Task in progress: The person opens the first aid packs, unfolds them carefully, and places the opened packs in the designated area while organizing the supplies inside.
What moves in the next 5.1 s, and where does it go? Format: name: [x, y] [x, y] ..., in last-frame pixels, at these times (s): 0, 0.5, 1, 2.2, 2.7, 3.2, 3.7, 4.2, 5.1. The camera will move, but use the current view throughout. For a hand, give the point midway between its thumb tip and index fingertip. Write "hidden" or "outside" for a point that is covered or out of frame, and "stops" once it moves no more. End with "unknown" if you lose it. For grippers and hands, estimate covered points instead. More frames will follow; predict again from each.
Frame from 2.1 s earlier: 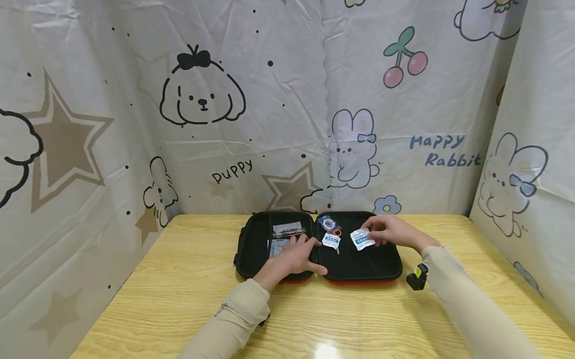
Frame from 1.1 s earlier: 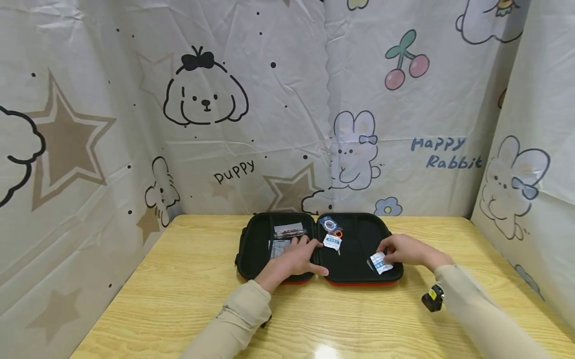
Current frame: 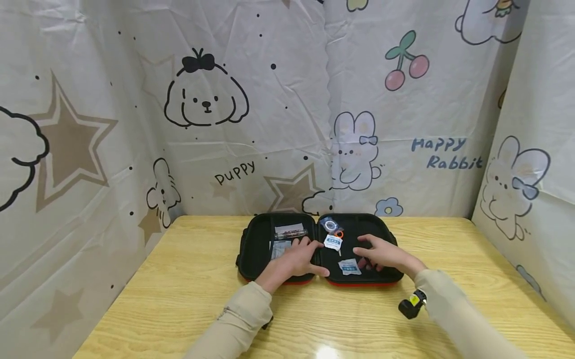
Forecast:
white and blue wipe packet: [332, 242] [332, 242] [332, 242] [333, 241] [333, 243] [342, 235] [361, 236] [376, 247] [362, 266]
right hand: [354, 244] [356, 243] [351, 233] [332, 240] [333, 243] [342, 234] [360, 235] [376, 248] [371, 264]

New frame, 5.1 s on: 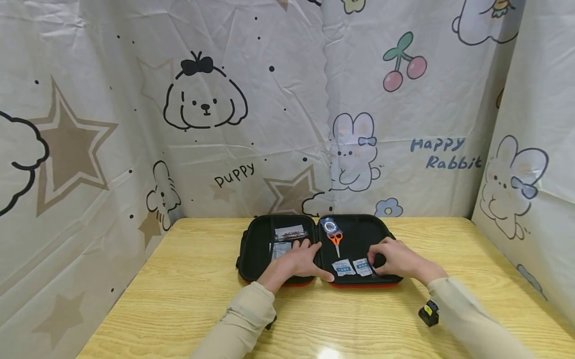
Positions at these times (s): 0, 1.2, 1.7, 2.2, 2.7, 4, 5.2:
tape roll in clear bag: [330, 226] [330, 226] [330, 226] [336, 230] [355, 231] [361, 247] [341, 250]
right hand: [371, 265] [333, 225] [326, 226] [335, 224] [353, 223] [363, 240] [353, 231]

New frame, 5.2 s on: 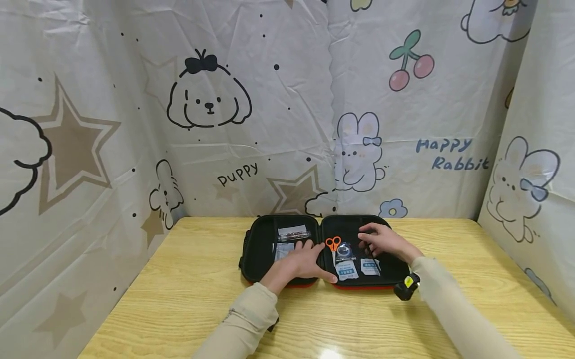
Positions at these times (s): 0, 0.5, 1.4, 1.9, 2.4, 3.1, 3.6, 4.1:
orange-handled scissors: [333, 247] [333, 247] [334, 247] [333, 246] [338, 244] [359, 229] [384, 226] [389, 230]
right hand: [357, 232] [355, 228] [332, 232] [331, 238] [338, 234] [362, 223] [386, 219] [388, 226]

